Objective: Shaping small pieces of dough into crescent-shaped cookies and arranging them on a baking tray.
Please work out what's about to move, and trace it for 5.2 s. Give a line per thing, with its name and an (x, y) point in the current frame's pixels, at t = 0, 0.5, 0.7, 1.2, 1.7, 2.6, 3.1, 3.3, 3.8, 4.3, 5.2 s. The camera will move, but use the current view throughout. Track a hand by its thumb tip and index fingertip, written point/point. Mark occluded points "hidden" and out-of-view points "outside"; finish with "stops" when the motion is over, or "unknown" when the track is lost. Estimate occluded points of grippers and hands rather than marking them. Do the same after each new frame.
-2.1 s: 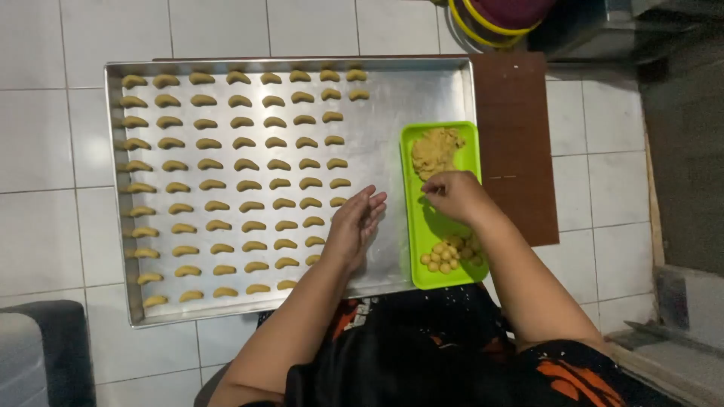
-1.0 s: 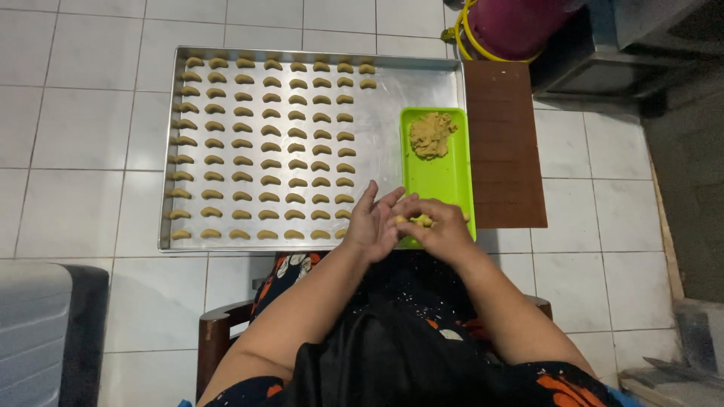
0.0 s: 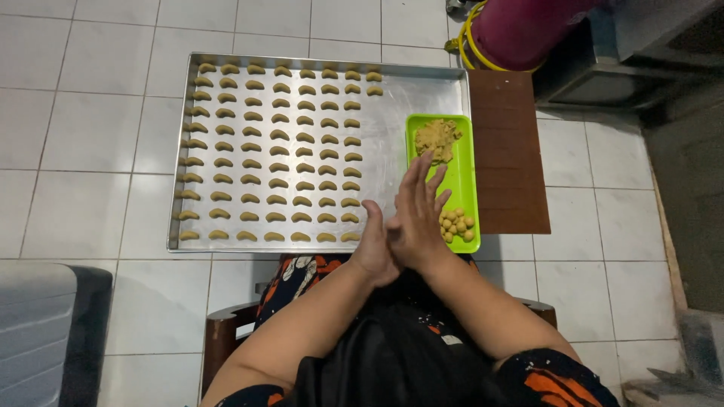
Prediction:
left hand: (362, 197)/(424, 201) (346, 277)/(378, 177) (326, 191)/(399, 179) (347, 182)/(409, 179) (331, 210)/(382, 163) (337, 201)/(385, 182) (338, 185)/(407, 173) (331, 193)/(390, 189) (353, 189)/(371, 171) (316, 183)/(327, 175) (338, 177)/(348, 175)
right hand: (385, 226)/(414, 159) (369, 251)/(399, 172) (385, 227)/(414, 157) (368, 232)/(405, 153) (365, 252)/(393, 168) (371, 262)/(389, 183) (361, 227)/(395, 168) (400, 229)/(398, 168) (376, 236)/(376, 221) (383, 241)/(385, 231) (425, 212)/(425, 204)

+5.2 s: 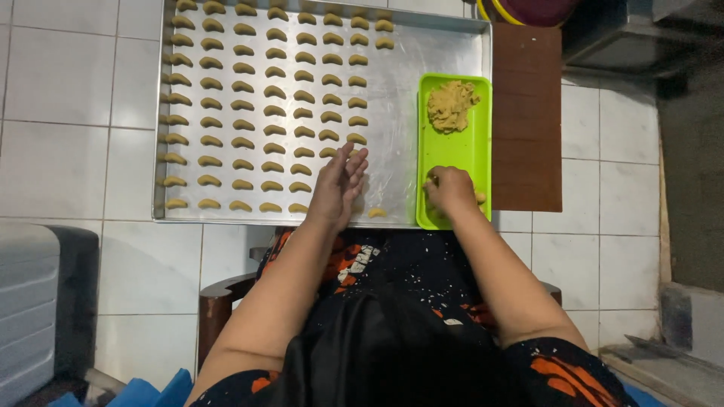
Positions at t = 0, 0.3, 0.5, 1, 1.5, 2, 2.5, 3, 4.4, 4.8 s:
small dough piece: (429, 183) (418, 204) (402, 234) hidden hidden hidden hidden hidden (388, 211) (390, 210)
left hand: (339, 145)/(350, 142) (365, 158)/(402, 161) (349, 152)/(416, 179) (354, 296)/(374, 177) (334, 172)/(411, 155) (346, 174)/(412, 165) (358, 154)/(429, 158) (343, 154)/(421, 148) (336, 160)/(422, 154) (336, 168)/(398, 152)
right hand: (429, 183)/(430, 176) (375, 210)/(376, 199) (388, 190)/(394, 150) (387, 230)/(404, 160) (376, 250)/(398, 170) (394, 206)/(430, 139) (367, 230)/(408, 142) (357, 265)/(382, 169) (369, 200)/(419, 129) (401, 220)/(417, 160)

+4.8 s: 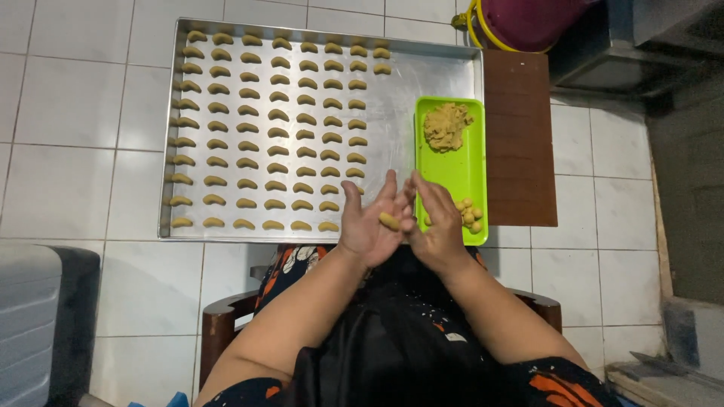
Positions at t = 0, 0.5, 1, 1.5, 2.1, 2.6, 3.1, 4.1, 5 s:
small dough piece: (389, 222) (388, 228) (389, 221) (381, 218) (379, 212) (376, 208) (379, 208) stops
small dough piece: hidden hidden hidden hidden (433, 222) (433, 222) (433, 222) (435, 211) (396, 232)
left hand: (337, 184)/(396, 169) (348, 186)/(412, 174) (359, 180)/(390, 165) (360, 181)/(389, 178) (328, 164)/(332, 157) (366, 200)/(369, 191) (376, 217)/(374, 207) (360, 183)/(363, 178) (344, 187)/(414, 182)
right hand: (400, 233)/(414, 175) (372, 216)/(414, 152) (390, 228)/(389, 214) (381, 227)/(378, 213) (382, 221)/(382, 211) (380, 221)/(383, 205) (385, 219)/(387, 215) (433, 216)/(436, 210) (396, 207)/(422, 153)

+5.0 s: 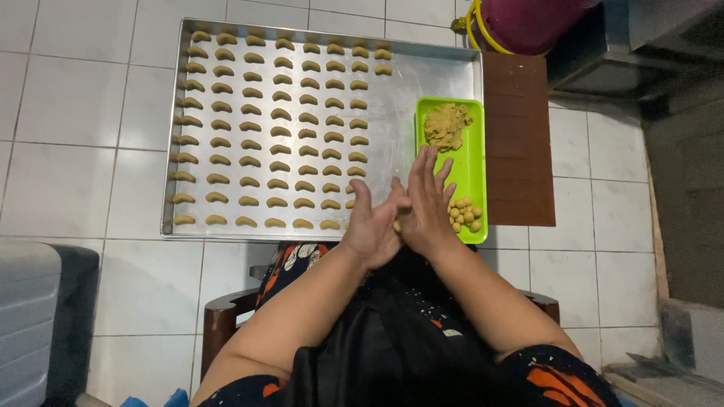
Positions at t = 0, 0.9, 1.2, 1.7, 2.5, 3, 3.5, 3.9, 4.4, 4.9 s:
left hand: (346, 181)/(414, 177) (360, 179)/(428, 186) (337, 181)/(412, 174) (352, 181)/(411, 174) (341, 181)/(410, 172) (349, 181)/(426, 188) (344, 174)/(424, 169) (356, 176)/(433, 151) (352, 186)/(406, 165) (345, 188)/(421, 177)
right hand: (397, 200)/(422, 148) (379, 226)/(416, 151) (388, 217)/(424, 156) (394, 205)/(426, 147) (401, 214)/(428, 153) (394, 213)/(422, 148) (382, 233)/(410, 156) (397, 217)/(418, 150) (379, 270)/(397, 176) (378, 266)/(395, 179)

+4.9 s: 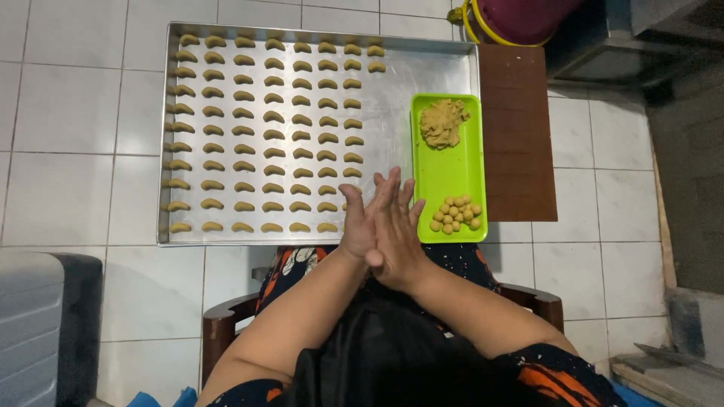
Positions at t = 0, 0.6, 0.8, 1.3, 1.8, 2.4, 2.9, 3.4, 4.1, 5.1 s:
small dough piece: hidden (381, 214) (385, 214) (383, 200) (386, 191) (382, 192) (381, 191) stops
left hand: (338, 192)/(417, 177) (329, 183)/(393, 170) (338, 181)/(391, 170) (363, 174)/(382, 164) (320, 150)/(328, 143) (374, 188)/(368, 176) (374, 195)/(369, 179) (351, 175)/(354, 161) (361, 173)/(406, 186) (340, 187)/(394, 171)
right hand: (374, 271)/(390, 181) (380, 233)/(385, 208) (384, 222)/(386, 208) (383, 205)/(381, 194) (386, 199)/(387, 187) (386, 204)/(385, 189) (388, 202)/(389, 194) (440, 214)/(452, 209) (380, 224)/(374, 211) (363, 281)/(381, 189)

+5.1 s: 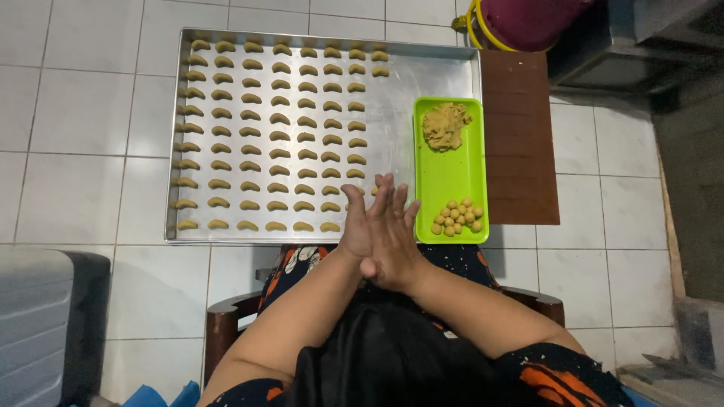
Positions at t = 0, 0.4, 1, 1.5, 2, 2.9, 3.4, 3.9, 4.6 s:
small dough piece: hidden hidden (385, 228) (386, 228) (388, 201) (378, 174) stops
left hand: (342, 186)/(395, 172) (352, 248)/(395, 169) (339, 186)/(406, 179) (365, 179)/(382, 172) (352, 164)/(364, 160) (336, 151)/(345, 145) (339, 165)/(348, 159) (348, 171)/(358, 165) (354, 178)/(411, 186)
right hand: (363, 277)/(382, 187) (371, 237)/(397, 163) (400, 215)/(402, 150) (383, 237)/(379, 221) (388, 204)/(389, 195) (422, 190)/(424, 181) (434, 220)/(436, 216) (441, 233)/(437, 227) (380, 211)/(379, 167)

